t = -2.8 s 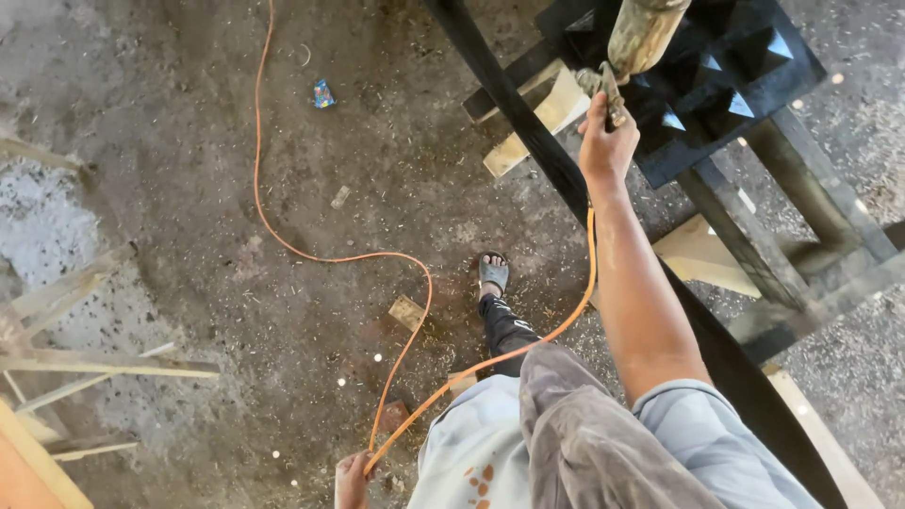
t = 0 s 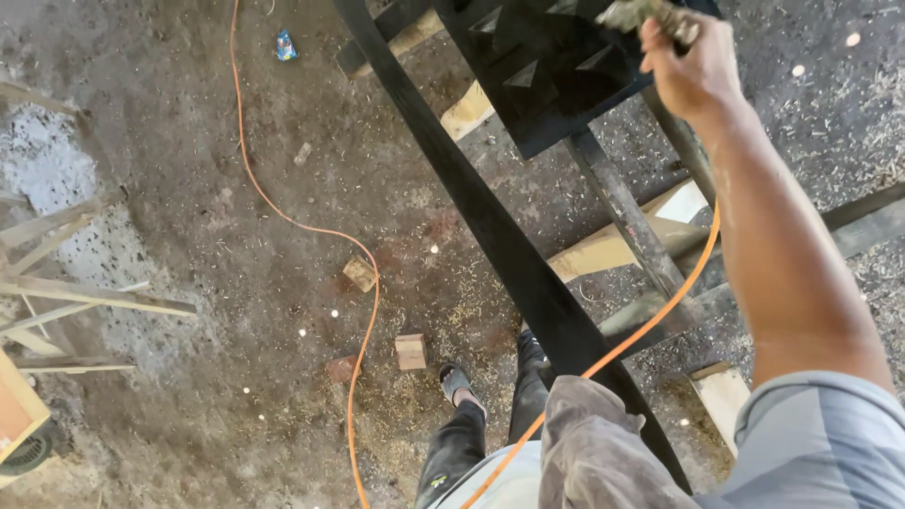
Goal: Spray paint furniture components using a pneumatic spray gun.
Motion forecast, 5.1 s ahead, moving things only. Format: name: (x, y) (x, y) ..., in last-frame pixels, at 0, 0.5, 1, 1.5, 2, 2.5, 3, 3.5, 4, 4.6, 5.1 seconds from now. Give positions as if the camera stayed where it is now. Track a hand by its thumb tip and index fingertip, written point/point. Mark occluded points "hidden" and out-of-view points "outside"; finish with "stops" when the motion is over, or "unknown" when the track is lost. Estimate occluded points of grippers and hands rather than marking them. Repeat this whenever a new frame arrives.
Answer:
metal spray gun with paint cup: (658, 17) (612, 33) (566, 50) outside (427, 14) outside outside (662, 88) (600, 222) outside outside
orange air hose: (580, 380) (553, 399) (530, 416) (409, 337) (366, 334) (377, 283) (394, 324) (420, 362) (443, 452) outside outside

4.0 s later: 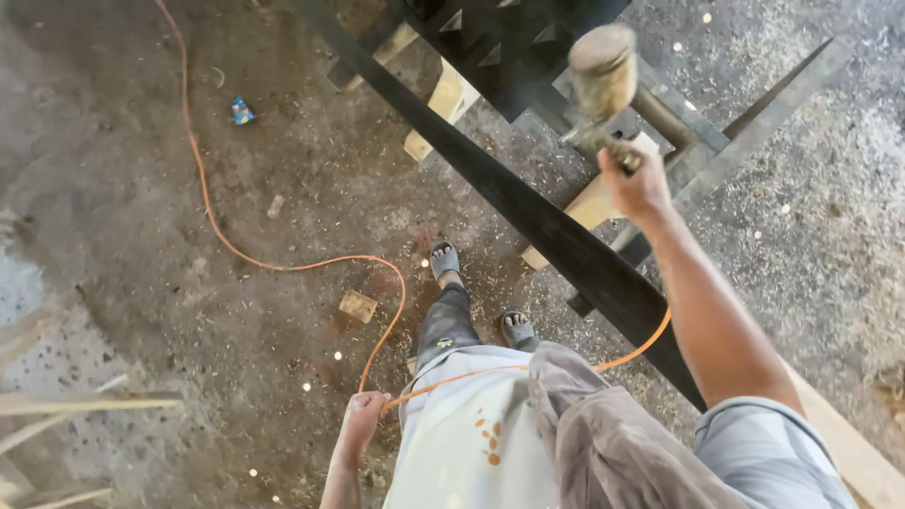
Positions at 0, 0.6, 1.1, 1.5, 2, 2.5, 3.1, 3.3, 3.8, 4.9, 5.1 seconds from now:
metal spray gun with paint cup: (600, 113) (740, 298) outside outside outside (647, 423) (489, 246) (433, 188) (276, 39) outside outside
orange air hose: (520, 368) (622, 445) outside (636, 493) (521, 471) (389, 397) (294, 330) (260, 313) (149, 248) (14, 73) (26, 63)
left hand: (387, 391)/(385, 408) (456, 479)/(456, 489) (489, 464)/(465, 480) (462, 427)/(441, 430) (387, 380)/(358, 385) (257, 334)/(229, 350) (169, 340)/(153, 367) (138, 349)/(128, 381) (64, 324)/(59, 358) outside outside
right hand: (606, 150)/(605, 149) (755, 360)/(724, 350) outside outside outside (614, 418)/(598, 426) (460, 262)/(461, 280) (408, 211)/(414, 229) (257, 60)/(278, 67) outside outside

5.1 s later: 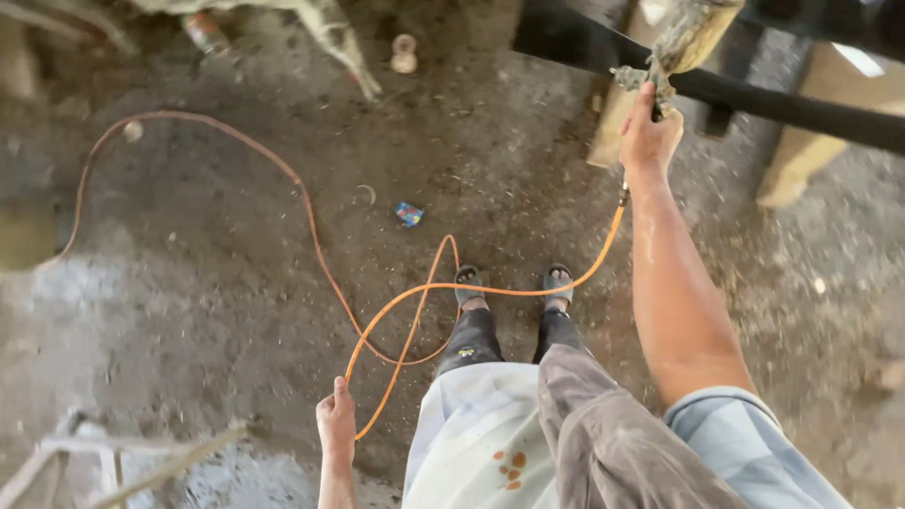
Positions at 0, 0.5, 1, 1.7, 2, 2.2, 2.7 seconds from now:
metal spray gun with paint cup: (673, 57) outside outside outside outside outside outside
orange air hose: (467, 287) (608, 287) (819, 315) outside outside outside outside
left hand: (340, 379)/(346, 412) (430, 307)/(419, 344) (592, 292)/(563, 320) (706, 243)/(682, 264) (722, 218)/(710, 237) (727, 218)/(713, 237) (706, 236)/(693, 256)
right hand: (648, 79)/(632, 114) (872, 157)/(836, 180) outside outside outside outside outside

